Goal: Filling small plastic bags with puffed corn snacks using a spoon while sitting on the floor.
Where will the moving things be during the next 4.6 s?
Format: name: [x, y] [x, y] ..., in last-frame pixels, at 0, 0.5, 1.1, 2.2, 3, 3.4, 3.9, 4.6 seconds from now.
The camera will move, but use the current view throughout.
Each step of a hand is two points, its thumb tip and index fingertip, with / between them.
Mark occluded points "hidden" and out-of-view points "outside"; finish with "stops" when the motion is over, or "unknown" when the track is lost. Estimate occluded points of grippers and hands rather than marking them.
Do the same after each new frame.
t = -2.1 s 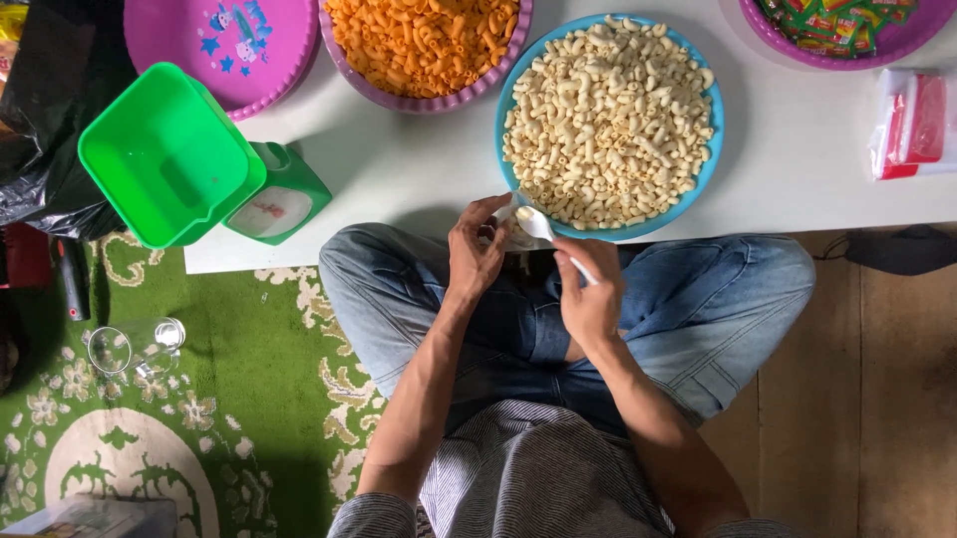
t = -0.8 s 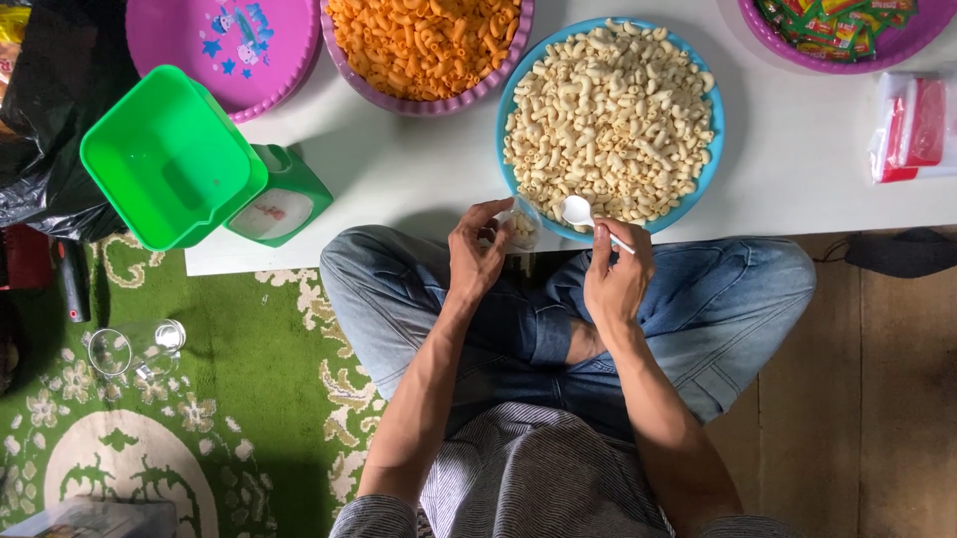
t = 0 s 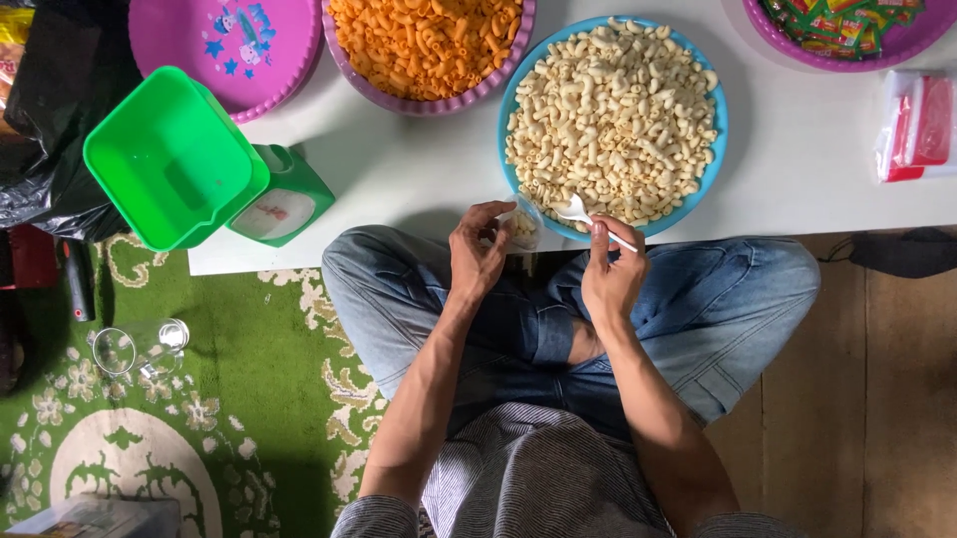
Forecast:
white plastic spoon: [598, 226] [605, 227] [612, 227] [607, 221] [550, 250] [550, 243] [610, 235] [612, 229]
right hand: [593, 222]/[588, 217] [609, 227]/[601, 222] [619, 228]/[612, 220] [611, 224]/[605, 217] [547, 261]/[545, 252] [545, 261]/[543, 251] [613, 244]/[609, 236] [611, 229]/[608, 224]

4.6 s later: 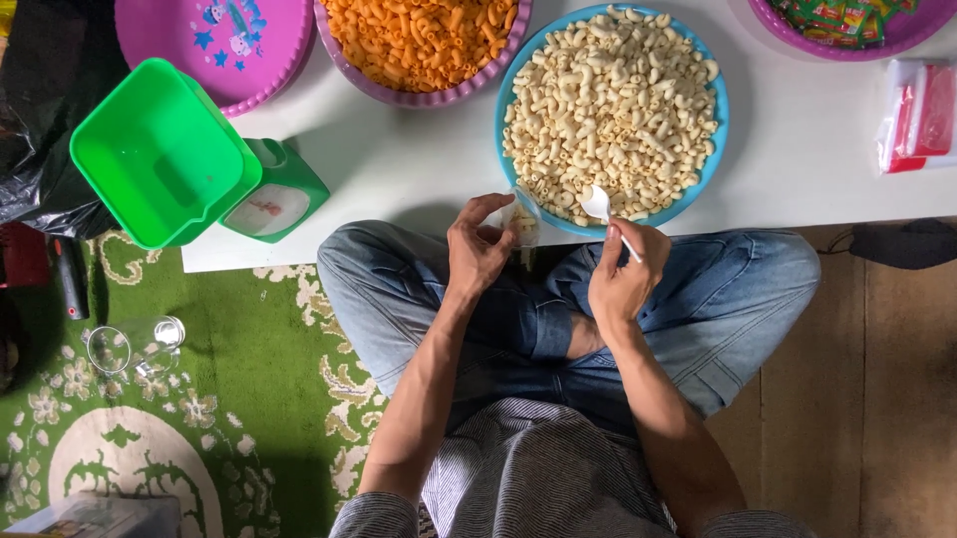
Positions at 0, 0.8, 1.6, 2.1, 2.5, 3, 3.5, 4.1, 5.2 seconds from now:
white plastic spoon: [612, 223] [618, 220] [619, 221] [558, 246] [540, 242] [576, 230] [584, 220] stops
left hand: [512, 225]/[512, 197] [512, 223]/[513, 196] [512, 224]/[513, 198] [509, 222]/[513, 198] [508, 221]/[515, 199] [495, 216]/[510, 195] [494, 217]/[508, 196] [499, 215]/[511, 195] [505, 215]/[513, 193]
right hand: [611, 223]/[608, 218] [625, 219]/[619, 215] [624, 225]/[620, 219] [561, 254]/[556, 246] [534, 251]/[530, 246] [577, 241]/[574, 235] [585, 220]/[584, 217] stops

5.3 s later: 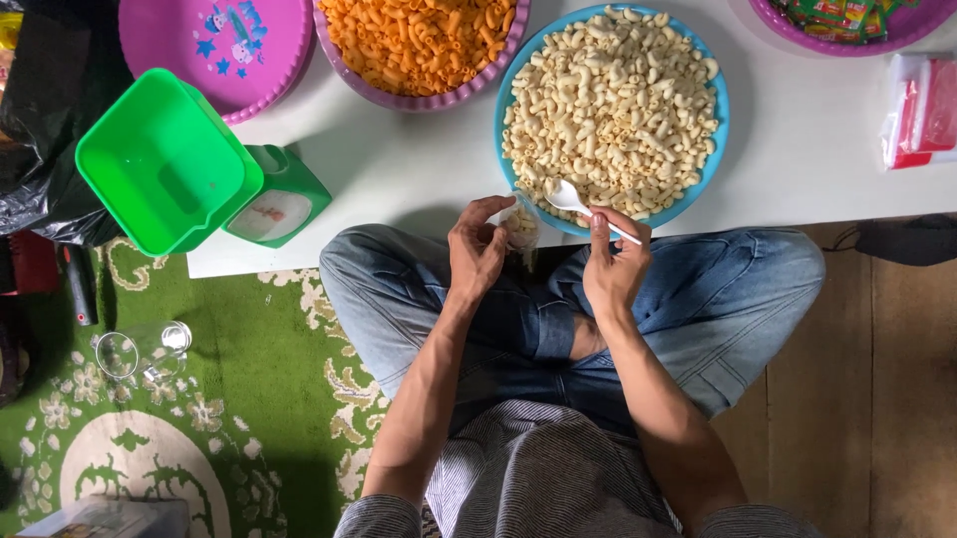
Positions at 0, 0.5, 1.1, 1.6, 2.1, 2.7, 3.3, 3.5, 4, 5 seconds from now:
white plastic spoon: [589, 214] [599, 222] [548, 249] [588, 229] [573, 214] [612, 217] [609, 211] [609, 212] [608, 211] [557, 242]
right hand: [592, 217]/[586, 213] [607, 229]/[600, 222] [542, 263]/[540, 259] [590, 235]/[585, 230] [575, 218]/[571, 214] [618, 218]/[612, 214] [614, 210]/[610, 202] [610, 210]/[610, 203] [614, 214]/[611, 206] [560, 251]/[559, 244]

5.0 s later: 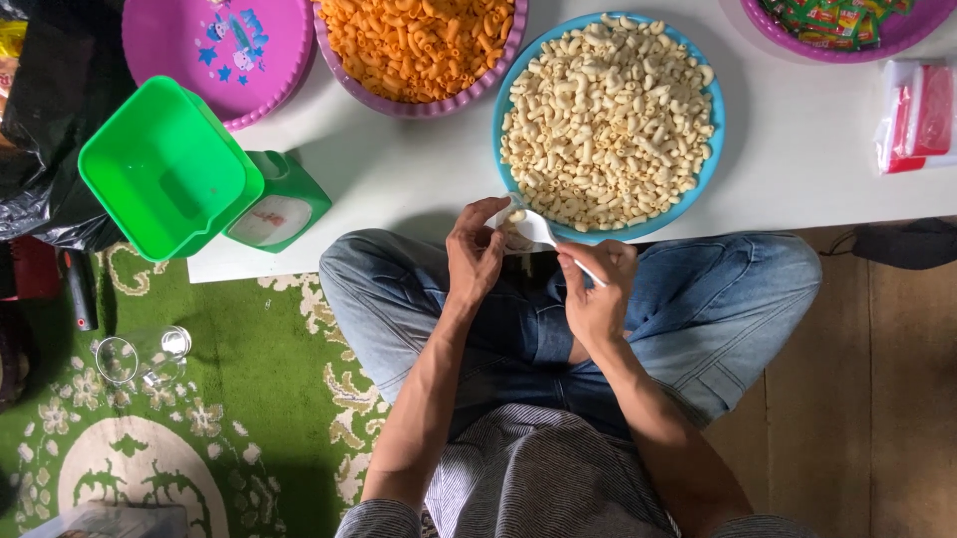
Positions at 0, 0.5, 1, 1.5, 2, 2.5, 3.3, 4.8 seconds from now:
white plastic spoon: [556, 245] [564, 239] [611, 220] [614, 221] [573, 240] [538, 237] [604, 222] [618, 227]
left hand: [496, 224]/[507, 199] [494, 222]/[506, 197] [496, 227]/[509, 200] [498, 227]/[511, 199] [500, 229]/[510, 200] [499, 230]/[509, 200] [478, 212]/[480, 198] [478, 208]/[478, 205]
right hand: [559, 254]/[558, 247] [565, 251]/[563, 245] [616, 221]/[613, 213] [617, 225]/[614, 217] [574, 246]/[571, 238] [533, 241]/[530, 237] [609, 225]/[602, 220] [623, 231]/[618, 222]

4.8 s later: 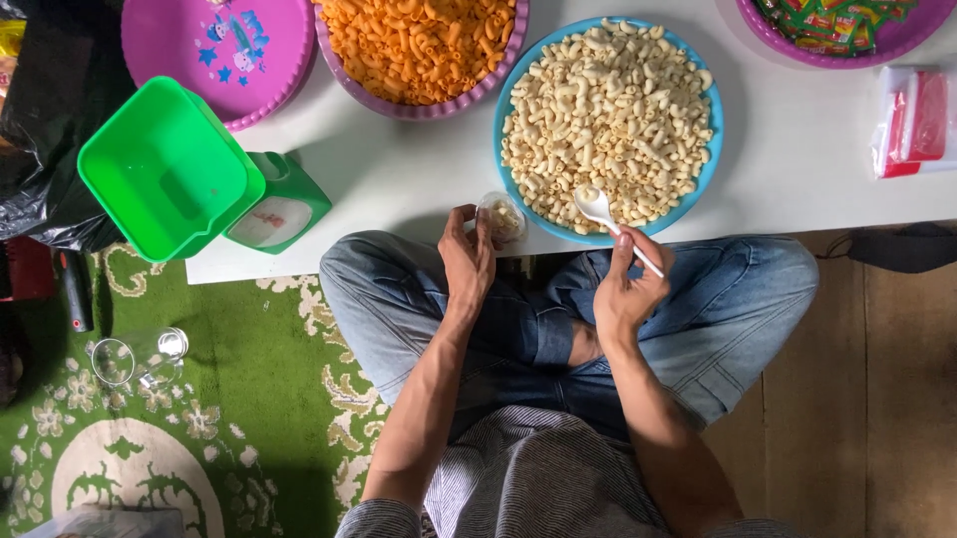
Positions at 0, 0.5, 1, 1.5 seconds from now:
white plastic spoon: [616, 229] [535, 242] [513, 238] [559, 227]
right hand: [621, 233]/[617, 224] [536, 246]/[533, 238] [506, 243]/[504, 240] [557, 238]/[559, 227]

